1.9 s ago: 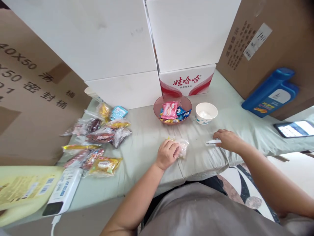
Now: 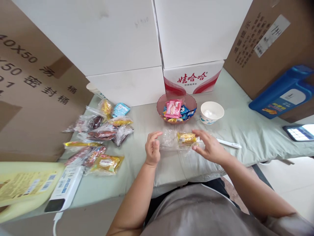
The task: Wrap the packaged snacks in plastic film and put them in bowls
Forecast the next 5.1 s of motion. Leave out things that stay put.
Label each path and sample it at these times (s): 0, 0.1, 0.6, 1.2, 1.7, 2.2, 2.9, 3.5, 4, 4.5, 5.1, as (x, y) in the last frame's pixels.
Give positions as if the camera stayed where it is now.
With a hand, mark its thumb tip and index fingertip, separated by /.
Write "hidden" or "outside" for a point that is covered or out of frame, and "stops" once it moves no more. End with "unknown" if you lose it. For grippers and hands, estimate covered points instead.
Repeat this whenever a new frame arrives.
yellow snack packet: (187, 138) (187, 138) (188, 138) (192, 133) (185, 131) (193, 102) (186, 107) stops
clear plastic film: (177, 140) (177, 140) (186, 150) (184, 148) (183, 154) (184, 158) (173, 159) (180, 157) (181, 156) (181, 153) (182, 157)
left hand: (157, 141)/(162, 135) (157, 141)/(162, 137) (172, 143)/(165, 131) (164, 138)/(163, 134) (165, 144)/(158, 128) (174, 144)/(172, 141) (149, 138)/(148, 131) (180, 161)/(177, 145) (182, 165)/(179, 147) (178, 174)/(178, 153) (165, 158)/(160, 154)
right hand: (193, 147)/(191, 133) (190, 155)/(188, 153) (197, 143)/(195, 134) (193, 134)/(188, 125) (181, 130)/(179, 128) (193, 98)/(189, 99) (196, 158)/(193, 151) (198, 151)/(198, 148) (200, 130)/(201, 128) (204, 125)/(202, 123) (204, 156)/(202, 161)

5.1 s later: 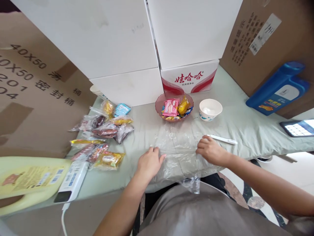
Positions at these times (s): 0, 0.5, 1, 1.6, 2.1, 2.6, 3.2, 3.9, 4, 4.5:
clear plastic film: (179, 152) (186, 148) (178, 152) (174, 143) (172, 143) (167, 143) (173, 142) (175, 141) (175, 141) (179, 150)
left hand: (163, 154)/(159, 150) (166, 167)/(168, 162) (155, 180)/(161, 178) (152, 142)/(151, 139) (145, 135)/(141, 131) (150, 156)/(145, 143) (149, 157)/(153, 157) (154, 139)/(153, 134) (172, 147)/(170, 136) (174, 154)/(176, 146)
right hand: (200, 152)/(198, 156) (221, 147)/(209, 140) (206, 169)/(200, 168) (196, 134)/(195, 128) (195, 131)/(196, 126) (183, 148)/(181, 135) (198, 156)/(196, 151) (193, 138)/(194, 132) (184, 149)/(182, 136) (199, 169)/(195, 157)

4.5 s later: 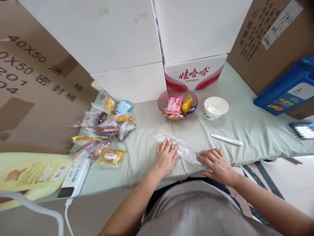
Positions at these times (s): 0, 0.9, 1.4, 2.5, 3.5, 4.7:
clear plastic film: (183, 149) (177, 146) (179, 145) (176, 149) (184, 147) hidden
left hand: (176, 153)/(178, 145) (171, 152)/(172, 138) (178, 150)/(177, 143) (171, 151)/(173, 136) (177, 154)/(175, 142) (108, 134)/(113, 125)
right hand: (202, 169)/(198, 157) (174, 136)/(173, 130) (179, 132)/(178, 127) (176, 143)/(177, 143) (186, 147)/(182, 148) (209, 116)/(208, 117)

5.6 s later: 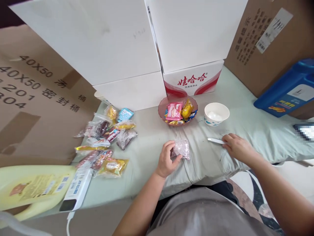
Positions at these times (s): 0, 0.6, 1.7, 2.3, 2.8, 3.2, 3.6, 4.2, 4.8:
red-brown snack packet: (180, 149) (180, 149) (181, 147) (179, 140) (176, 141) (174, 138) (173, 136) (174, 142) (172, 109)
clear plastic film: (181, 149) (180, 149) (179, 147) (177, 143) (178, 150) (175, 148) (178, 150) (182, 160) (190, 156)
left hand: (180, 155)/(176, 145) (173, 149)/(173, 148) (168, 148)/(168, 147) (151, 155)/(156, 149) (170, 150)/(171, 143) (171, 149)/(167, 138) (174, 152)/(166, 136) (173, 154)/(171, 139) (174, 155)/(175, 144)
right hand: (224, 144)/(222, 143) (221, 141)/(217, 139) (192, 148)/(192, 149) (204, 140)/(200, 135) (181, 148)/(175, 140) (178, 146)/(174, 132) (176, 143)/(172, 138) (177, 148)/(170, 137) (175, 100)/(171, 106)

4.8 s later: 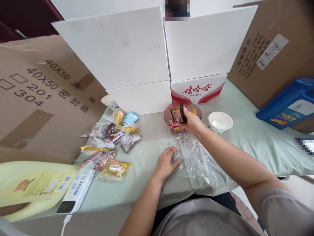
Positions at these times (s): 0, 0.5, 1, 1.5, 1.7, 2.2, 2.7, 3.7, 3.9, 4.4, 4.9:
red-brown snack packet: (178, 115) (171, 116) stops
clear plastic film: (194, 163) (193, 162) (193, 163) (185, 162) (180, 162) (180, 161) (176, 159) (179, 157) (177, 156) (180, 155) (180, 154)
left hand: (177, 161)/(178, 149) (177, 161)/(179, 152) (177, 159)/(178, 151) (168, 177)/(170, 167) (165, 187)/(169, 181) (156, 174)/(154, 172) (154, 156)/(151, 149) (182, 175)/(183, 158) (171, 172)/(166, 152) (156, 176)/(161, 176) (155, 153)/(156, 151)
right hand: (182, 107)/(177, 112) (168, 121)/(169, 115) (174, 139)/(173, 135) (206, 182)/(199, 162) (205, 187)/(197, 184) (208, 160)/(203, 161) (195, 147)/(196, 146) (194, 148)/(195, 142) (187, 163)/(185, 147) (209, 166)/(206, 165) (204, 149)/(202, 149)

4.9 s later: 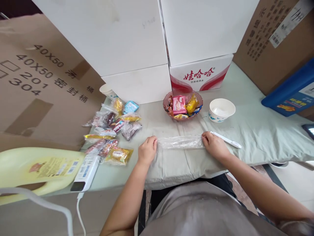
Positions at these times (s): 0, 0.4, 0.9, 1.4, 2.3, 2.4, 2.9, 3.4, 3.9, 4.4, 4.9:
clear plastic film: (180, 142) (180, 140) (180, 143) (190, 155) (185, 147) (186, 148) (189, 147) (188, 146) stops
left hand: (155, 141)/(156, 139) (171, 147)/(171, 138) (171, 153)/(167, 141) (194, 165)/(196, 158) (174, 141)/(180, 140) (178, 140)/(183, 141) (186, 144)/(188, 139) (180, 140)/(186, 136) (184, 158)/(188, 144) (188, 163)/(188, 159) (186, 153)/(189, 154)
right hand: (203, 137)/(202, 137) (189, 143)/(188, 136) (196, 160)/(195, 139) (210, 182)/(205, 184) (184, 139)/(182, 134) (185, 138)/(182, 133) (196, 153)/(194, 145) (192, 146)/(185, 145) (192, 146)/(185, 145) (191, 146)/(184, 144) (194, 144)/(187, 144)

